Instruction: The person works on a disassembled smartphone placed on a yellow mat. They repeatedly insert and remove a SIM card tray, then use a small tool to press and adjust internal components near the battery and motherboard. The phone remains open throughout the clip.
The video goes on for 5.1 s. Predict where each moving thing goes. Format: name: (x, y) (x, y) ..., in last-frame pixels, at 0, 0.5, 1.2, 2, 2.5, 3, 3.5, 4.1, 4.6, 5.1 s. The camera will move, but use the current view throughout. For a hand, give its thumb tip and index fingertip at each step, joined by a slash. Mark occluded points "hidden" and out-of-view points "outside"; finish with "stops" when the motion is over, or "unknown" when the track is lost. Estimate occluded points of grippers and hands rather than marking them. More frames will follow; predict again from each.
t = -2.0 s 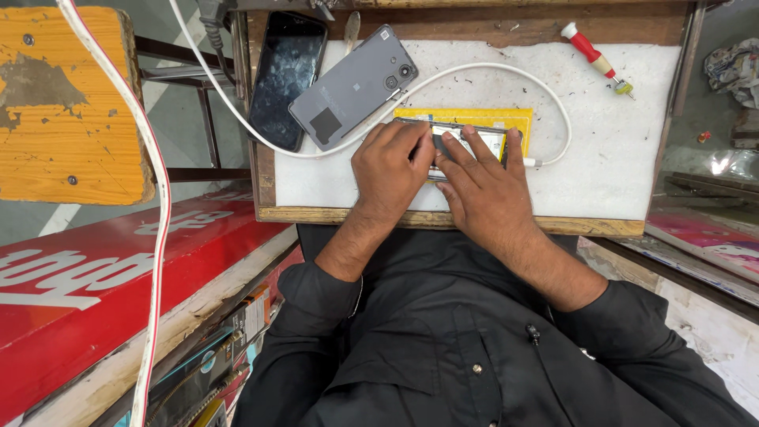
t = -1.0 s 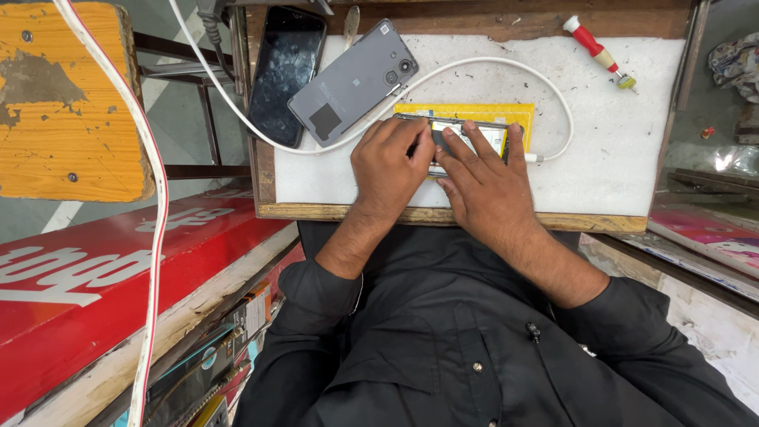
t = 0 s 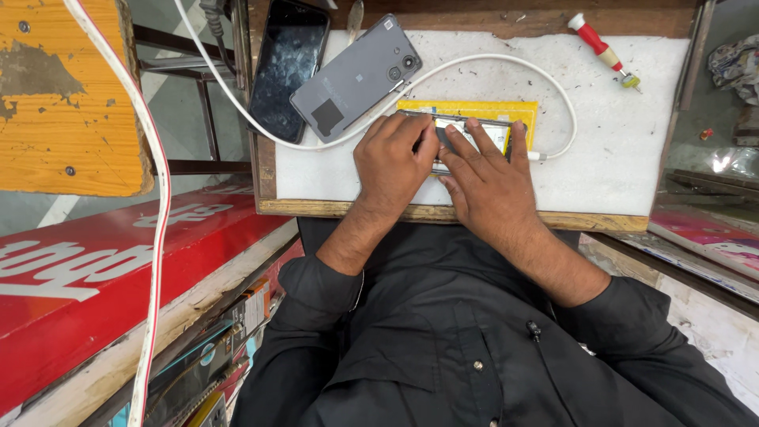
left hand: (428, 124)/(426, 120) (424, 115)/(426, 103) (411, 89)/(397, 88) (377, 91)/(368, 84) (415, 126)/(414, 115) (416, 128)/(414, 116) (414, 123)/(411, 115) (417, 125)/(417, 117) (418, 127)/(418, 117) (413, 126)/(411, 120)

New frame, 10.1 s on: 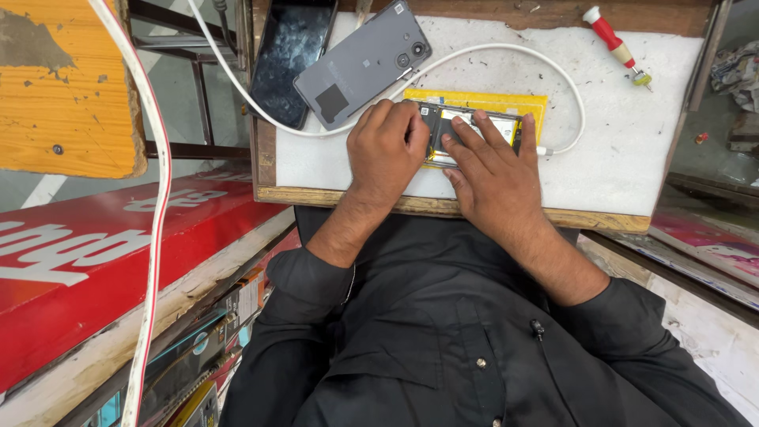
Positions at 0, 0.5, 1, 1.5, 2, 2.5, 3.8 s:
left hand: (416, 113)/(414, 110) (456, 178)/(452, 166) (447, 169)/(450, 161) (445, 169)/(449, 159) (445, 170)/(450, 158) (446, 171)/(451, 160) (447, 173)/(449, 165)
right hand: (449, 172)/(448, 140) (466, 106)/(456, 90) (446, 96)/(431, 87) (426, 102)/(423, 93) (426, 100)/(424, 91) (427, 92)/(426, 84) (485, 107)/(478, 95)

